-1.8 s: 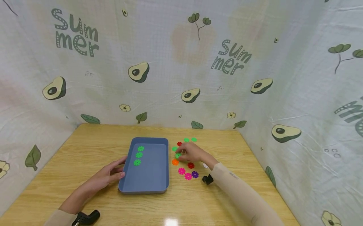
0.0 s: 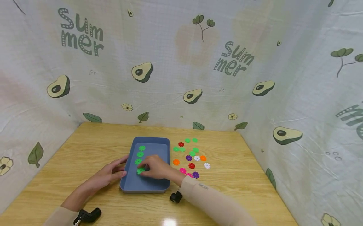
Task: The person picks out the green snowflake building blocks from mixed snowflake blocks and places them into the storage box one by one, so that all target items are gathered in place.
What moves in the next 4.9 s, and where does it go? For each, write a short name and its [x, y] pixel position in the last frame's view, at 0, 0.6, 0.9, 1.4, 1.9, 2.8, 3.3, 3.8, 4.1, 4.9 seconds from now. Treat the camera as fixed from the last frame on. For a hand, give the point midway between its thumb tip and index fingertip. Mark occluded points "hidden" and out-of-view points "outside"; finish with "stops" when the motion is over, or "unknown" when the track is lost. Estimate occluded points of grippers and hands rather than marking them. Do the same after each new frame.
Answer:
right hand: [137, 174] [137, 175] [137, 175] [137, 175] [135, 174] [134, 173] [134, 174] [138, 175] [150, 172] [188, 155]

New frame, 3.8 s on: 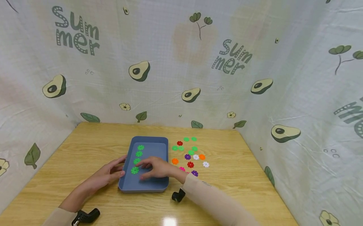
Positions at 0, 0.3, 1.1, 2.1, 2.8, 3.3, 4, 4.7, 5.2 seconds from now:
green snowflake block: [191, 153] [191, 153] [191, 153] [191, 153] [191, 154] [191, 154] [180, 158] [160, 167] [154, 169]
right hand: [136, 175] [148, 172] [186, 154] [190, 155] [192, 156] [191, 156] [180, 162] [159, 172] [153, 173]

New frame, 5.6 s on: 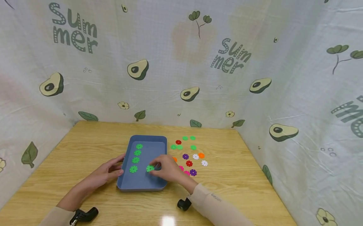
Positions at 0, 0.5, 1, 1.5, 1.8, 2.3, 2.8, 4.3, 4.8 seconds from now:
green snowflake block: [150, 168] [144, 169] [137, 173] [134, 178] [133, 179] stops
right hand: [148, 173] [142, 173] [135, 177] [132, 181] [131, 183] [129, 183] [129, 184] [156, 169] [183, 152]

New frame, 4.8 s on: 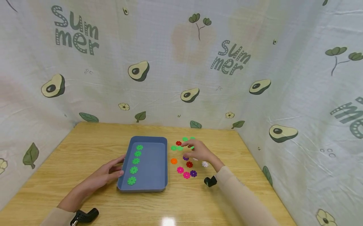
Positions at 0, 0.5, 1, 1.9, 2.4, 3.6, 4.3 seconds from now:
green snowflake block: [193, 148] [193, 148] [193, 148] [194, 149] [194, 150] [181, 145] [157, 144]
right hand: [183, 152] [192, 150] [193, 150] [193, 151] [193, 152] [181, 148] [156, 147]

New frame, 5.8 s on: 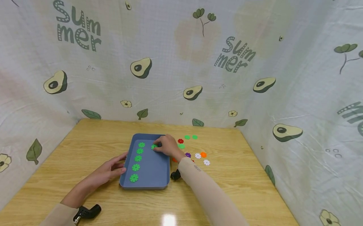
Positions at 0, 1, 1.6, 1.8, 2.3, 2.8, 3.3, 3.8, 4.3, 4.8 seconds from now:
right hand: [153, 148] [153, 148] [153, 149] [153, 149] [154, 149] [161, 145] [181, 148] [182, 150] stops

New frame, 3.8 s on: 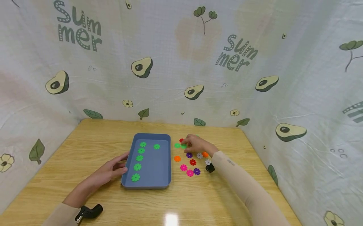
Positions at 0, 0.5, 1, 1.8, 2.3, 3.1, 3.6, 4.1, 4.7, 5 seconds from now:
green snowflake block: [183, 146] [184, 148] [185, 149] [165, 147] [154, 154] stops
right hand: [183, 150] [184, 150] [184, 151] [163, 149] [153, 156] stops

